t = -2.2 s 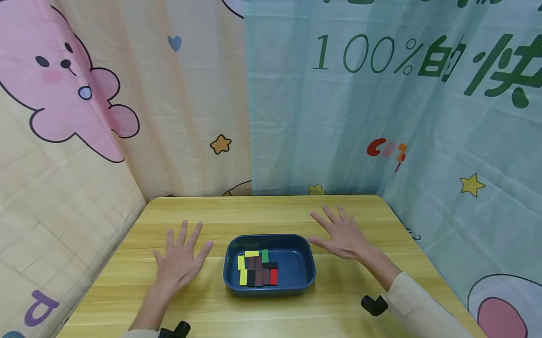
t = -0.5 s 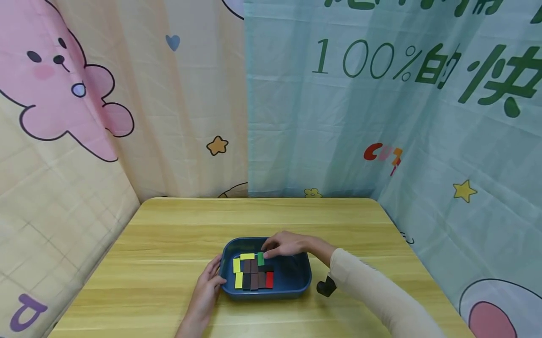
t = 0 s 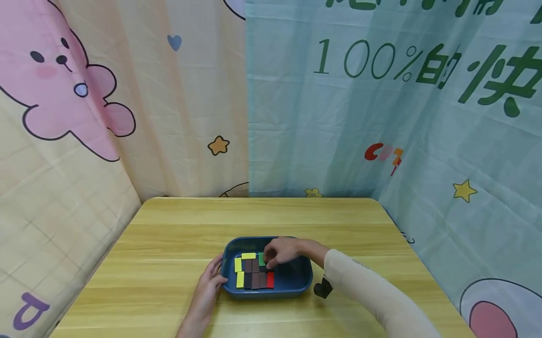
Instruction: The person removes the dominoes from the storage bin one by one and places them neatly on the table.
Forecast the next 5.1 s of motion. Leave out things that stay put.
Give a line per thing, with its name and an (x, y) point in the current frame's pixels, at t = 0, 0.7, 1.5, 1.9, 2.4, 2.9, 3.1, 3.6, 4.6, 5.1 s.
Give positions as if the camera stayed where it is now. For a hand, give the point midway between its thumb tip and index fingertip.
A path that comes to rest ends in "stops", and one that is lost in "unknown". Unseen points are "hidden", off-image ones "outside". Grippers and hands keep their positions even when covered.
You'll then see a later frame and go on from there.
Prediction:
black domino: (265, 269) (264, 269) (265, 259) (277, 240) (299, 231) (318, 238) (320, 242) (320, 249) stops
right hand: (263, 267) (263, 270) (267, 260) (280, 243) (299, 234) (318, 241) (321, 246) (321, 253) (316, 243) (300, 235)

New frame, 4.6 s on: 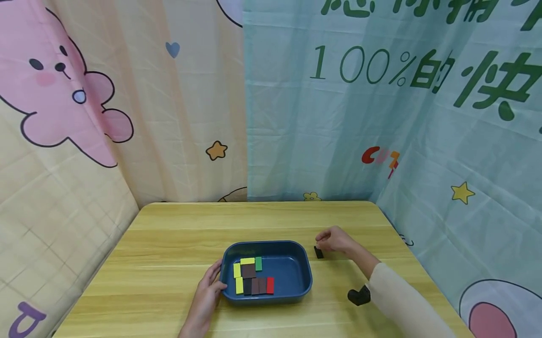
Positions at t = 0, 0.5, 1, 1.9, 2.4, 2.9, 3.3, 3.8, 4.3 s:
red domino: (270, 285) (270, 285) (270, 285) (270, 285) (270, 285) (269, 284) (269, 282) (269, 271) (273, 259)
right hand: (316, 246) (300, 238) (284, 248) (266, 276) (266, 283) (268, 282) (269, 280) (269, 269) (272, 259)

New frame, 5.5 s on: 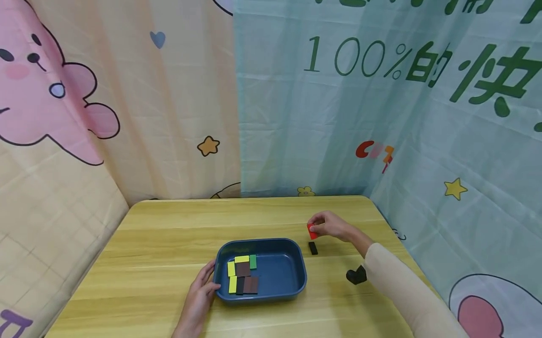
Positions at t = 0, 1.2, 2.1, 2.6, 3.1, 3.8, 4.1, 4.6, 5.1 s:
red domino: (312, 231) (322, 248) stops
right hand: (308, 230) (318, 244) (310, 233) (296, 234) (284, 238) (262, 257) (256, 267) (250, 281) (251, 282)

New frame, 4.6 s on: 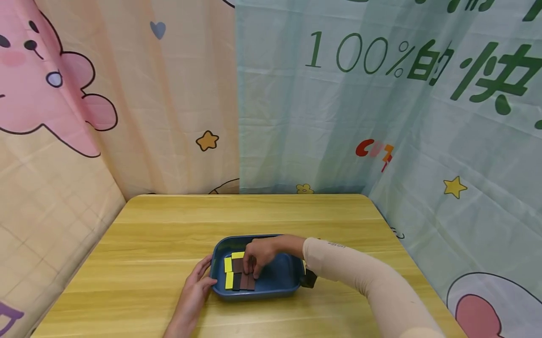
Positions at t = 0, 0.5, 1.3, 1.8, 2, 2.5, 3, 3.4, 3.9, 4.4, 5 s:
brown domino: (252, 283) (252, 282) (251, 279) (254, 267) (260, 261) (276, 245) (298, 235) (322, 224) (331, 238) (330, 244) (330, 245)
right hand: (248, 278) (249, 278) (252, 276) (253, 266) (257, 260) (270, 242) (292, 232) (316, 220) (327, 233) (326, 241) (327, 242)

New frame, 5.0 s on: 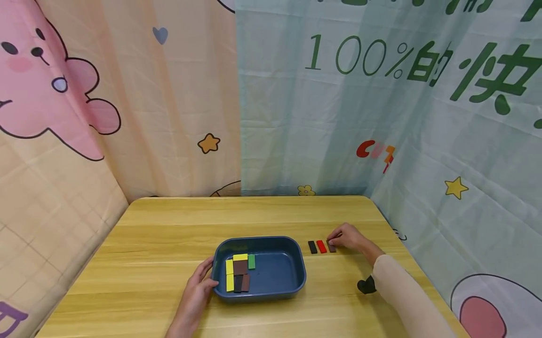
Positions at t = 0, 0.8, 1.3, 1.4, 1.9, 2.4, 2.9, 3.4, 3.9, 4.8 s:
right hand: (328, 243) (319, 231) (305, 232) (303, 233) (288, 236) (271, 242) (254, 253) (250, 266) stops

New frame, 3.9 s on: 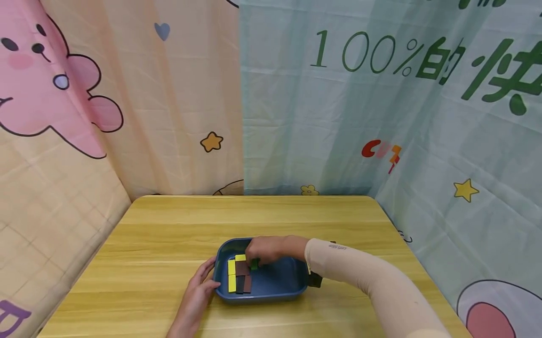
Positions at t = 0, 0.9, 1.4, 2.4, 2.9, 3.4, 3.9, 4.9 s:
green domino: (254, 264) (253, 263) (257, 253) (287, 234) (298, 235) (311, 234) (327, 235) (344, 245)
right hand: (252, 268) (250, 267) (254, 253) (284, 235) (295, 235) (310, 233) (325, 234) (343, 246)

